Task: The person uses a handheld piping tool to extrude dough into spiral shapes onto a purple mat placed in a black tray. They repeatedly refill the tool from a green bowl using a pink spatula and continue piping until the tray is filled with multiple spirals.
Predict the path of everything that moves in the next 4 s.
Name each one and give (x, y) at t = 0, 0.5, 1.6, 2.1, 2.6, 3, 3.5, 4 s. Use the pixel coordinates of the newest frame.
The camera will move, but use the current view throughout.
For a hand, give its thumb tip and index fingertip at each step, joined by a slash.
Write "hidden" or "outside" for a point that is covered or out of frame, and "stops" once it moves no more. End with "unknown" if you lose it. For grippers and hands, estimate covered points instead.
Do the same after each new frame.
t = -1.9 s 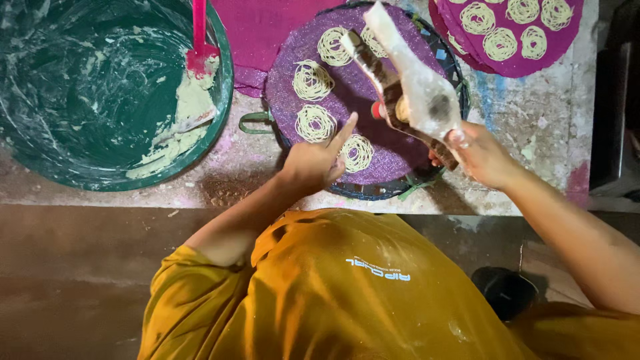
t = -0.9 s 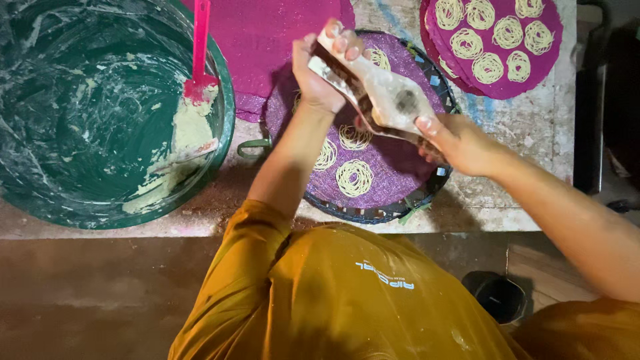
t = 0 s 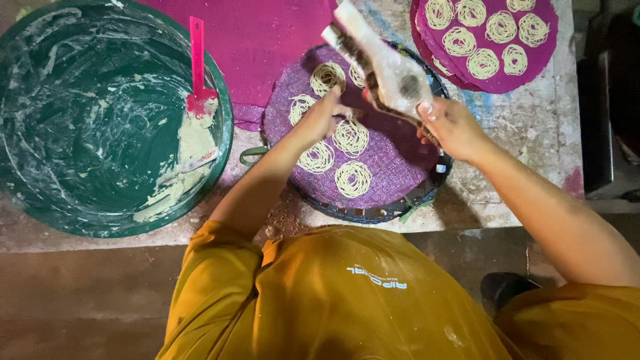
wooden dough press: (394, 80) (414, 113) (416, 60) (450, 54) (427, 159) (423, 165) (426, 157) (443, 139)
left hand: (340, 89)/(344, 83) (326, 15)/(369, 21) outside (381, 64)/(381, 50) (352, 80)/(370, 103) (352, 91)/(368, 112) (360, 86)/(373, 105) (394, 134)/(395, 130)
right hand: (424, 106)/(420, 124) (460, 120)/(435, 152) (452, 77)/(448, 104) (472, 85)/(460, 103) (460, 175)/(458, 205) (454, 184)/(454, 194) (460, 179)/(461, 186) (469, 172)/(467, 185)

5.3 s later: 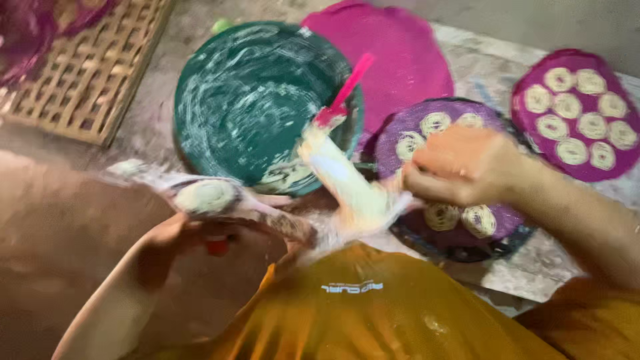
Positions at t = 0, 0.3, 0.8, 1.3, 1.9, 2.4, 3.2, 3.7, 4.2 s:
wooden dough press: (280, 215) (239, 149) (241, 150) (244, 152) (253, 143) (252, 144) (257, 135) (208, 97) (192, 89)
flat wooden dough scraper: (309, 171) (309, 171) (303, 168) (297, 165) (299, 127) (263, 145) (259, 144) (256, 145) (277, 148)
left hand: (232, 211)/(238, 212) (241, 192)/(244, 188) (243, 145)/(226, 130) (242, 150)/(229, 132) (262, 147)/(239, 110) (268, 160)/(255, 133) (268, 150)/(258, 123) (221, 113)/(197, 87) (218, 109)/(197, 88)
right hand: (399, 186)/(411, 173) (312, 101)/(297, 72) (334, 125)/(336, 124) (317, 171)/(317, 170) (319, 128)/(323, 127) (313, 146)/(301, 138) (291, 140)/(282, 134) (296, 155)/(275, 136) (315, 152)/(297, 140)

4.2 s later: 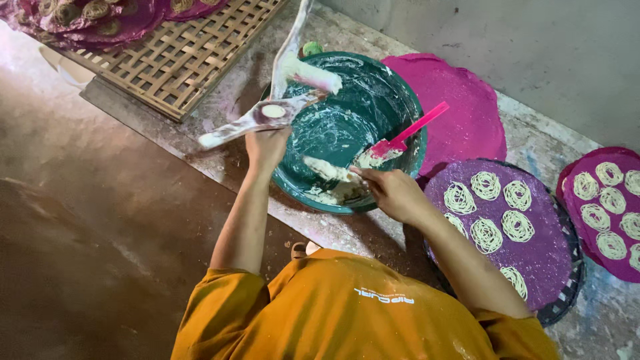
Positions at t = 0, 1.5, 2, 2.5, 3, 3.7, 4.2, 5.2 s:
wooden dough press: (278, 102) outside (612, 320) (574, 322) (560, 309) (546, 290) (574, 304) (576, 294)
flat wooden dough scraper: (335, 172) (380, 201) stops
round black basket tray: (505, 242) (482, 247) (480, 247) (492, 257) stops
round purple mesh mat: (497, 235) (483, 239) (486, 241) (510, 249) stops
left hand: (294, 125)/(282, 102) (432, 269)/(412, 225) (464, 194)/(469, 170) (532, 242)/(558, 243) (514, 222)/(530, 231) (501, 224)/(516, 245) (482, 276)/(496, 254) (541, 216)/(553, 229)
right hand: (371, 185)/(357, 169) outside/(603, 340) outside/(572, 340) outside (589, 352)/outside (575, 334)/(556, 346) (601, 350)/(563, 350) (606, 337)/outside

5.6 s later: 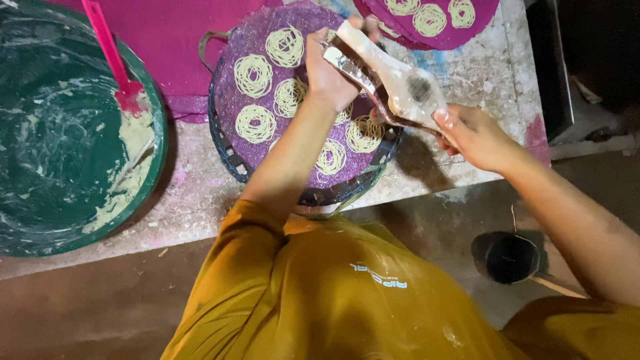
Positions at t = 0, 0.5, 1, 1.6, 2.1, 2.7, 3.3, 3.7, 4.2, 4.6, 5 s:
wooden dough press: (402, 90) (439, 76) (475, 122) (492, 143) (504, 148) (514, 137) (411, 107) (303, 113) (291, 105) (302, 91) (305, 93)
round pink mesh mat: (172, 38) (172, 38) (172, 38) (172, 38) outside (302, 50) (297, 98) (286, 87) stops
left hand: (327, 32)/(358, 34) (358, 102)/(356, 74) (201, 75)/(192, 43) (209, 74)/(211, 46) outside (334, 120)/(343, 108) (290, 76)/(319, 53) (189, 67)/(226, 80) (185, 65)/(218, 78) (202, 55)/(231, 62) (252, 89)/(286, 96)
right hand: (440, 113)/(440, 136) (460, 113)/(442, 129) (466, 151)/(462, 164) (480, 169)/(465, 167) (495, 175)/(476, 168) (509, 163)/(486, 155) (430, 151)/(413, 163) (345, 124)/(361, 150) (331, 116)/(344, 128) (341, 105)/(362, 122) (339, 107)/(347, 119)

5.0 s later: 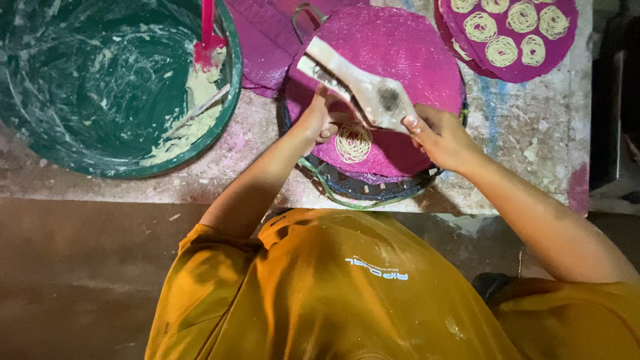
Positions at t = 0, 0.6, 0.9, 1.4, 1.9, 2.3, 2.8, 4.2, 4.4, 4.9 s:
wooden dough press: (375, 97) (345, 86) (328, 83) (343, 76) (362, 63) (389, 37) (250, 184) (57, 31) (31, 15) (33, 10)
left hand: (320, 83)/(346, 97) (273, 28)/(289, 34) (258, 27)/(268, 49) (267, 22)/(276, 44) (311, 50)/(340, 65) (332, 85)/(319, 45) (308, 200)/(321, 170) (84, 77)/(77, 47) (60, 39)/outside (71, 32)/outside
right hand: (406, 117)/(406, 130) (388, 98)/(391, 121) (364, 92)/(373, 101) (375, 83)/(388, 101) (398, 76)/(401, 96) (416, 57)/(408, 78) (349, 189)/(356, 118) outside (146, 75)/(122, 44) (151, 94)/(138, 80)

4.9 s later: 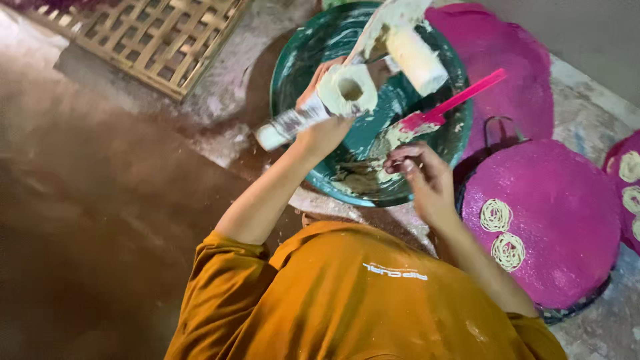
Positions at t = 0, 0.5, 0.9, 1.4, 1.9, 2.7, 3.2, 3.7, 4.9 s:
wooden dough press: (352, 82) (222, 86) (199, 135) (289, 128) (333, 151) (345, 169) (317, 134) (357, 140) (340, 83)
flat wooden dough scraper: (365, 166) (365, 166) (365, 166) (377, 157) (394, 173) (387, 198) (372, 188) (388, 141) (363, 129)
left hand: (363, 104)/(354, 66) (260, 109)/(257, 97) (231, 150)/(222, 135) (306, 133)/(300, 125) (340, 147)/(322, 121) (340, 156)/(331, 136) (329, 127)/(319, 102) (363, 155)/(363, 118) (344, 97)/(332, 59)
right hand: (390, 172)/(384, 156) (288, 145)/(288, 130) (329, 137)/(320, 130) (398, 160)/(395, 149) (424, 178)/(417, 171) (415, 209)/(409, 205) (409, 204)/(397, 194) (429, 156)/(421, 150) (389, 157)/(380, 131)

